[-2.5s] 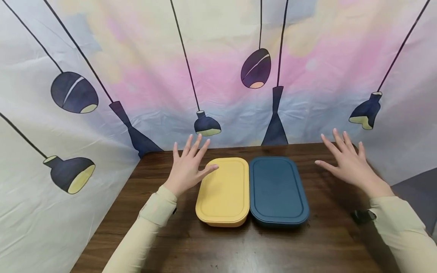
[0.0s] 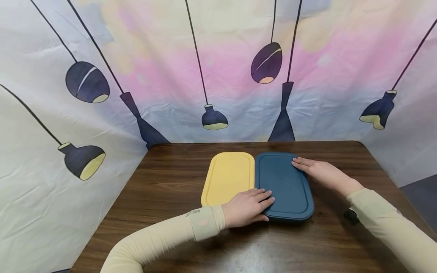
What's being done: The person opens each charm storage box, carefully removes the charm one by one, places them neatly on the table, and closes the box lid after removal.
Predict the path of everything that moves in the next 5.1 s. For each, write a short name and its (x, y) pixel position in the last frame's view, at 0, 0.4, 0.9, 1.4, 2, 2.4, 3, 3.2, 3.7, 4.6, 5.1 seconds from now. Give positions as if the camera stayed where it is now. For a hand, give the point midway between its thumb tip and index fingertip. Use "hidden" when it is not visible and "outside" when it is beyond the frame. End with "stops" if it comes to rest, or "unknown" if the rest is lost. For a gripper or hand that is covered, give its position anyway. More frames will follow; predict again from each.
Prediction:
dark blue box lid: (283, 185) (284, 185) (284, 185) (286, 180) (285, 172) (286, 164) (290, 157) (283, 152) (267, 144) (246, 140) (244, 146)
left hand: (267, 210) (267, 211) (267, 211) (271, 205) (266, 191) (263, 181) (258, 167) (250, 160) (231, 140) (205, 116) (202, 111)
right hand: (297, 170) (297, 169) (297, 169) (298, 167) (301, 163) (306, 156) (313, 150) (310, 149) (300, 142) (285, 159) (282, 167)

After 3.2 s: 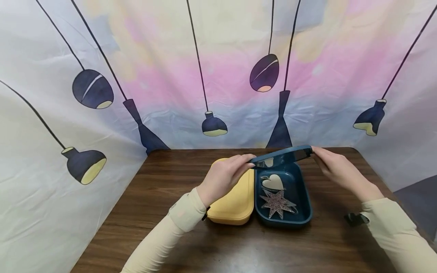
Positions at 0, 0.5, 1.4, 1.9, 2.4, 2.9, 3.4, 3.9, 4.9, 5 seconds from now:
dark blue box lid: (281, 156) (265, 148) (245, 145) (243, 150) (239, 154) (232, 156) (205, 161) (183, 163) (166, 185) (166, 186)
left hand: (250, 163) (231, 144) (207, 120) (204, 116) (202, 118) (196, 117) (171, 118) (148, 122) (147, 151) (147, 153)
right hand: (306, 154) (297, 147) (283, 163) (280, 171) (276, 175) (268, 179) (237, 185) (213, 180) (187, 196) (185, 200)

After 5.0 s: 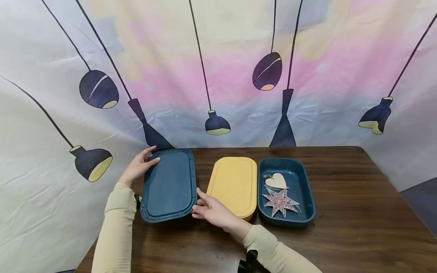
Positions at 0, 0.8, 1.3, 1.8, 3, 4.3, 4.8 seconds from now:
dark blue box lid: (169, 184) (170, 199) (175, 203) (177, 204) (177, 197) (175, 193) (175, 193)
left hand: (152, 152) (155, 174) (159, 182) (162, 183) (158, 189) (163, 171) (186, 162)
right hand: (189, 198) (187, 213) (192, 213) (191, 215) (187, 222) (183, 211) (206, 207)

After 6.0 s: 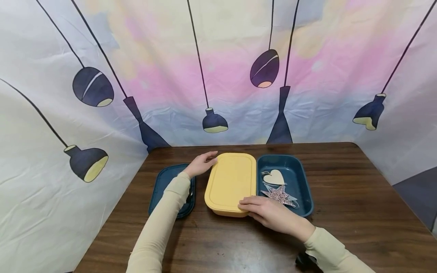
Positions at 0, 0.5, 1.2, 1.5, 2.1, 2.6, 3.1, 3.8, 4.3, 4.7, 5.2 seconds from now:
yellow box lid: (231, 182) (232, 182) (234, 182) (233, 182) (235, 181) (234, 175) (229, 168) (223, 146) (217, 137) (212, 136) (197, 130)
right hand: (239, 213) (240, 211) (244, 209) (245, 210) (247, 208) (249, 200) (247, 188) (245, 143) (244, 123) (239, 119) (222, 131)

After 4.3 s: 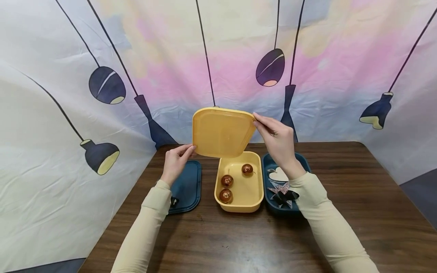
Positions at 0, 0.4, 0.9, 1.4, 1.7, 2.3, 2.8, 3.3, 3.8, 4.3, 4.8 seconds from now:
yellow box lid: (223, 133) (218, 131) (203, 126) (184, 125) (179, 132) (177, 147) (177, 156) (180, 168) (184, 174) (186, 178) (186, 179)
left hand: (190, 146) (184, 148) (177, 150) (159, 150) (152, 157) (148, 169) (150, 175) (150, 182) (155, 186) (157, 192) (158, 196)
right hand: (249, 120) (244, 116) (228, 127) (209, 141) (202, 147) (196, 158) (190, 170) (189, 183) (193, 189) stops

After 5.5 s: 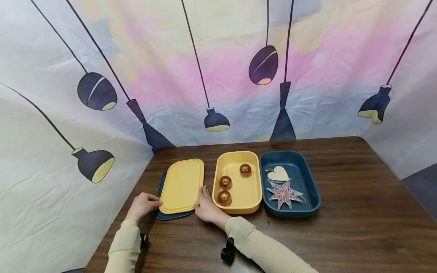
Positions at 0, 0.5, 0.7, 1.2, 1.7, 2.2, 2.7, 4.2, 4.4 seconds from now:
left hand: (155, 203) (153, 191) (154, 185) (170, 178) (194, 174) (212, 184) (215, 190) unknown

